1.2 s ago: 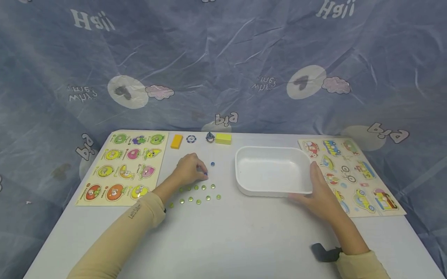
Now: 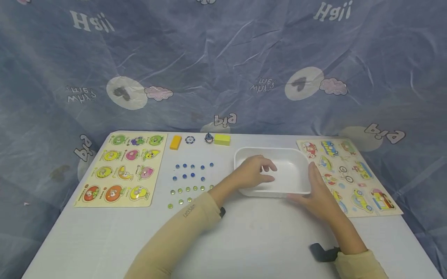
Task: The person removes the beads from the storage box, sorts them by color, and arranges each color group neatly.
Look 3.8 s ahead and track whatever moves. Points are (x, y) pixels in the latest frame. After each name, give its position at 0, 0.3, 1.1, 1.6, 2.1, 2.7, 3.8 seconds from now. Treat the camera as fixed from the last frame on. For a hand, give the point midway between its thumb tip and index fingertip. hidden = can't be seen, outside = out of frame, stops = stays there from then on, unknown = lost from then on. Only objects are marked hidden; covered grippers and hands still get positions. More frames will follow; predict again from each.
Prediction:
blue glass bead: hidden hidden hidden hidden (273, 157) (217, 161) (214, 173)
left hand: (279, 175) (292, 183) (302, 194) (301, 184) (280, 158) (224, 162) (221, 174)

